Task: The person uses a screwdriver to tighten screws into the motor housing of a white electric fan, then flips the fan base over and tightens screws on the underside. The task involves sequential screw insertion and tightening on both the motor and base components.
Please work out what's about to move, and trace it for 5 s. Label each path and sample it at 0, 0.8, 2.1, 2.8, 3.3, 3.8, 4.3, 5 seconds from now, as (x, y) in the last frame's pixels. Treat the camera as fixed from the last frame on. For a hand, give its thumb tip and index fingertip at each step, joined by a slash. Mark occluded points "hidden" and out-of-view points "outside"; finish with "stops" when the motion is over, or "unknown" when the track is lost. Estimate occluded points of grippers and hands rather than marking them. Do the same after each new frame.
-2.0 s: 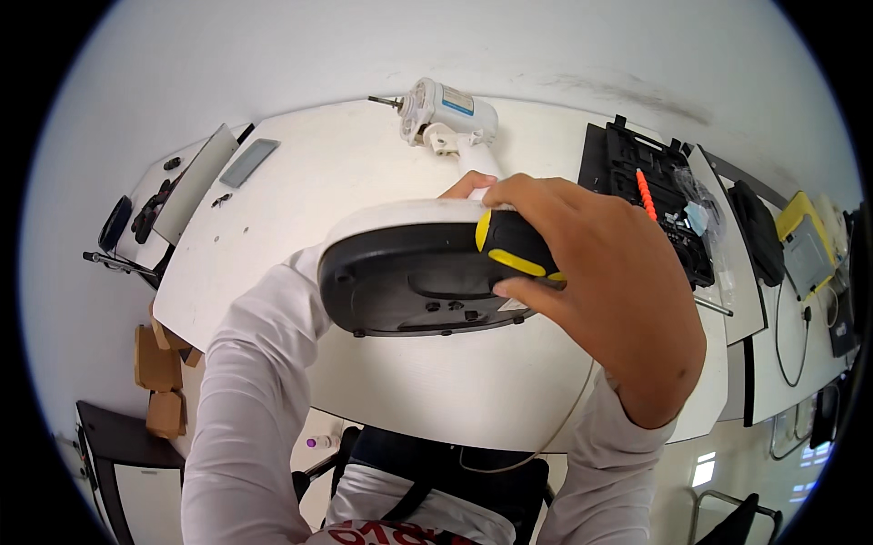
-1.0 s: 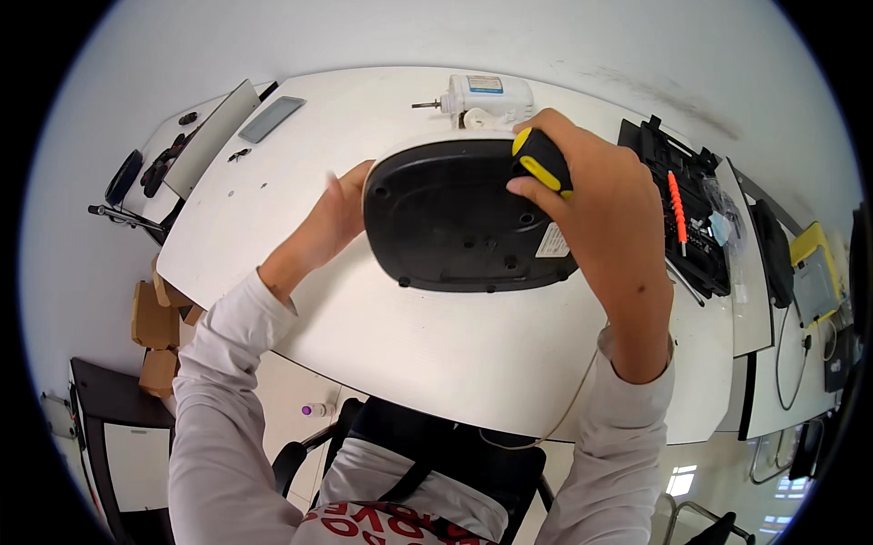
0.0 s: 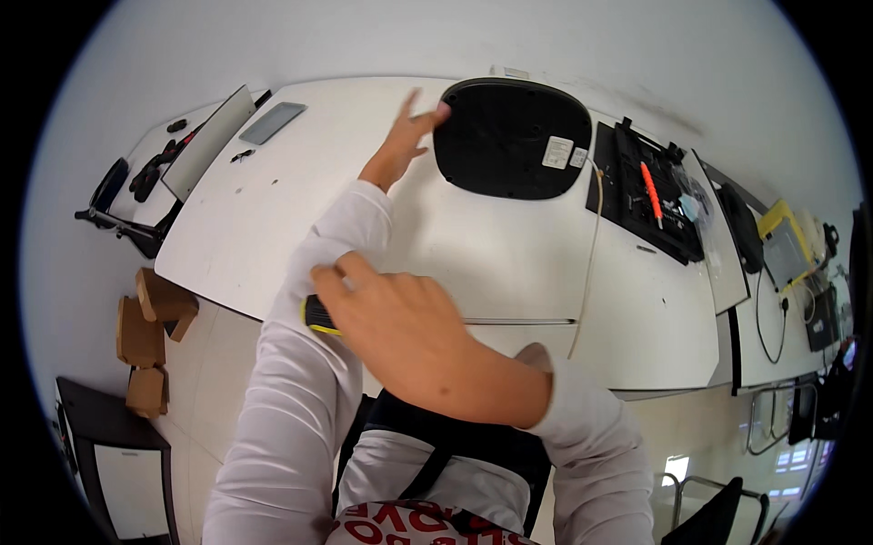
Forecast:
black and yellow screwdriver: (409, 319) (412, 408) (577, 450) (474, 252) (478, 189) (487, 186) (477, 180) (464, 177)
left hand: (439, 104)/(422, 93) (296, 123)/(322, 92) (415, 371)/(439, 373) (473, 178)/(493, 200) (476, 128)/(487, 141) (482, 134)/(497, 149) (474, 129)/(492, 144) (464, 119)/(480, 128)
right hand: (362, 323)/(344, 285) (362, 418)/(375, 364) (545, 522)/(575, 477) (432, 317)/(480, 257) (458, 244)/(476, 175) (459, 243)/(477, 177) (453, 238)/(459, 179) (459, 256)/(451, 216)

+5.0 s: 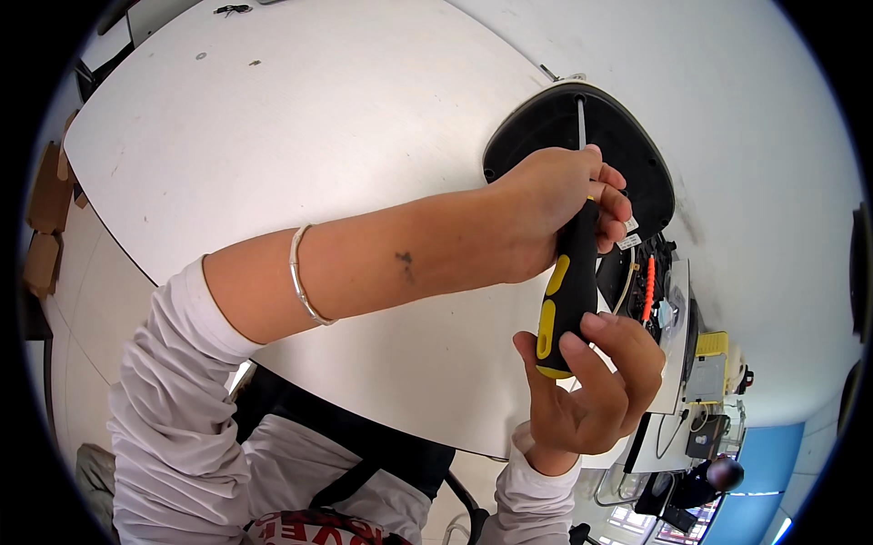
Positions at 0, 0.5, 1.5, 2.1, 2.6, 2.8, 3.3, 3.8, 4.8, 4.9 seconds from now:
white electric fan with black-bottomed base: (584, 158) (581, 161) (594, 183) (591, 185) (593, 186) (591, 186) (594, 186) stops
black and yellow screwdriver: (577, 251) (593, 237) (625, 249) (602, 251) (623, 262) (662, 271) (597, 261) (596, 253) (594, 235) (590, 238)
left hand: (600, 160)/(612, 188) (545, 102)/(562, 58) (553, 157)/(585, 103) (554, 158)/(582, 99) (555, 156)/(584, 97) (547, 154)/(581, 96) (557, 158)/(581, 97) (556, 148)/(579, 100) (515, 256)/(607, 257) (503, 245)/(591, 254)
right hand: (510, 343)/(576, 340) (548, 338)/(574, 338) (559, 316)/(604, 327) (514, 331)/(593, 325) (530, 317)/(621, 332) (593, 316)/(686, 325) (488, 331)/(577, 332) (520, 313)/(585, 315) (548, 316)/(556, 326) (548, 314)/(569, 318)

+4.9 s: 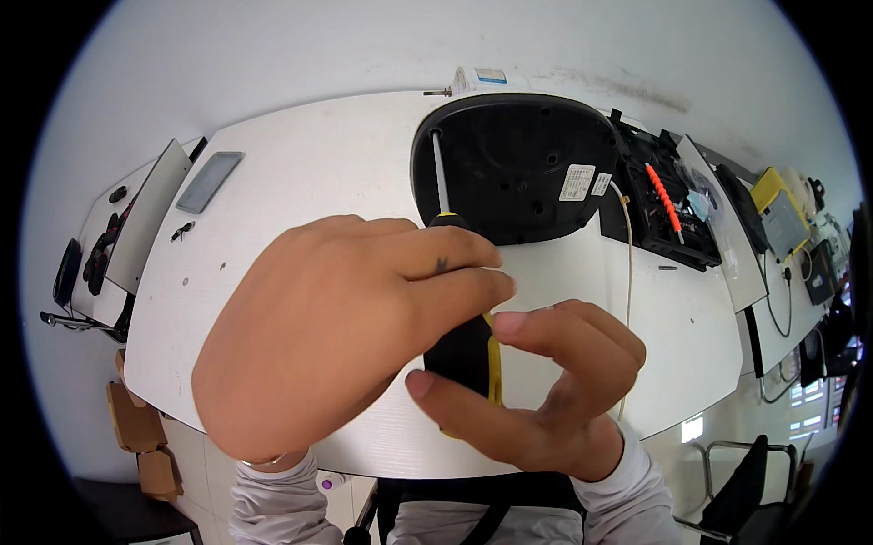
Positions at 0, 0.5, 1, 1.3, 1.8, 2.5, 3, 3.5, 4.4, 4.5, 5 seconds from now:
black and yellow screwdriver: (453, 275) (461, 282) (445, 286) (435, 283) (444, 282) (446, 282) (450, 285) (462, 285) (468, 286) stops
left hand: (388, 332)/(477, 280) (418, 332)/(468, 268) (437, 355)/(450, 266) (447, 369)/(449, 259) (418, 322)/(465, 255) (442, 318)/(479, 248) (436, 312)/(498, 256) (432, 306)/(490, 259) (433, 294)/(465, 267) (435, 288)/(465, 260) (447, 288)/(462, 265)
right hand: (465, 357)/(421, 380) (447, 384)/(423, 387) (423, 384)/(404, 396) (407, 406)/(379, 412) (407, 393)/(383, 389) (425, 398)/(433, 396) (428, 397)/(396, 404) (433, 392)/(417, 390) (438, 403)/(437, 400) (453, 405)/(445, 420) (435, 398)/(422, 396)

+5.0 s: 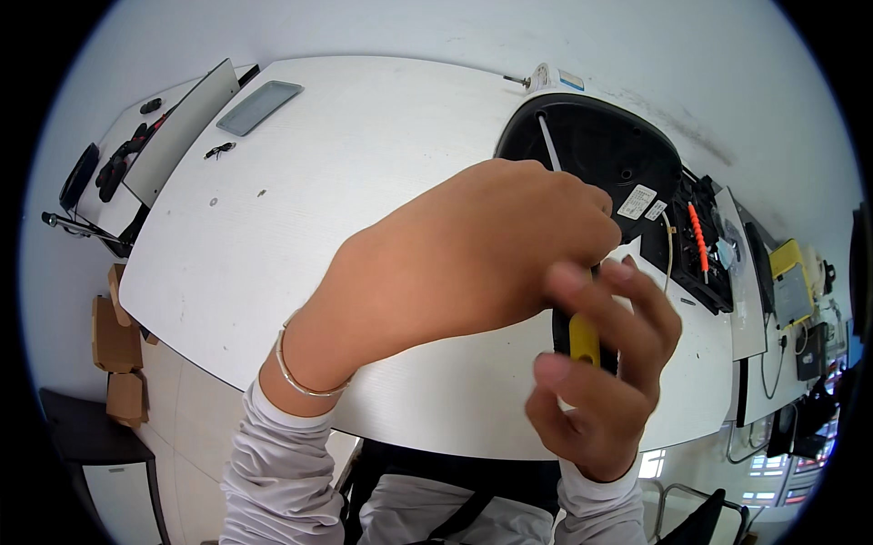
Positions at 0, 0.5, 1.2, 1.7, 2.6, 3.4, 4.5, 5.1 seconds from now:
left hand: (537, 265)/(564, 247) (542, 264)/(561, 245) (539, 262)/(550, 244) (552, 268)/(552, 249) (544, 259)/(554, 247) (547, 262)/(556, 248) (546, 261)/(553, 247) (556, 263)/(560, 248)
right hand: (512, 369)/(548, 359) (525, 365)/(555, 366) (513, 383)/(506, 382) (511, 370)/(517, 361) (534, 364)/(601, 323) (556, 359)/(580, 337) (515, 374)/(545, 345) (520, 352)/(584, 320)

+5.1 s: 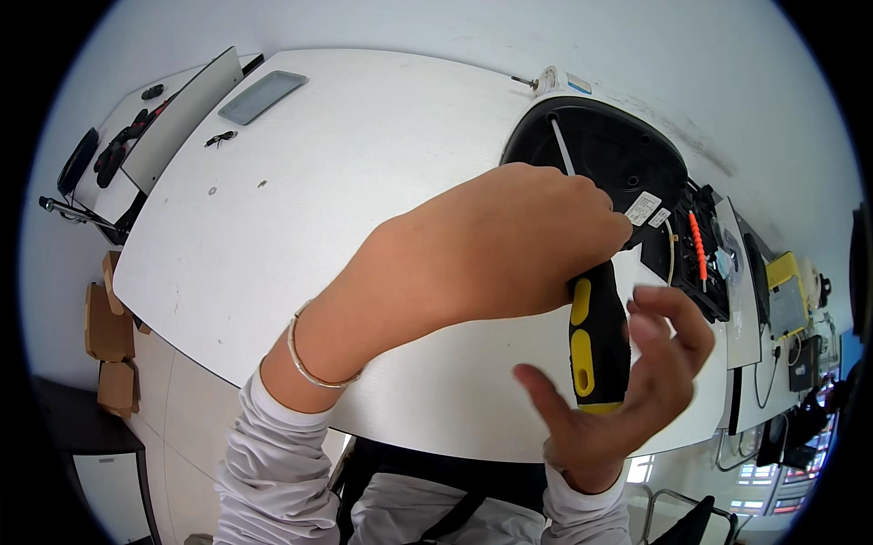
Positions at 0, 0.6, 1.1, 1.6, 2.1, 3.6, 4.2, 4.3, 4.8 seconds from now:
black and yellow screwdriver: (592, 272) (596, 272) (596, 274) (587, 285) (622, 314) (710, 285) stops
small metal screw: hidden hidden hidden hidden (568, 125) hidden hidden hidden (471, 191)
left hand: (565, 266)/(571, 251) (549, 264)/(569, 249) (550, 264)/(572, 248) (563, 267)/(560, 259) (543, 231)/(587, 199) (417, 181)/(426, 186) (516, 146)/(526, 101) (540, 136)/(552, 88) (629, 144)/(640, 123)
right hand: (530, 354)/(599, 324) (552, 353)/(602, 340) (547, 349)/(632, 322) (548, 373)/(561, 359) (573, 421)/(617, 433) (703, 349)/(741, 348) (692, 348)/(732, 354) (691, 351)/(731, 352) (693, 361)/(735, 357)

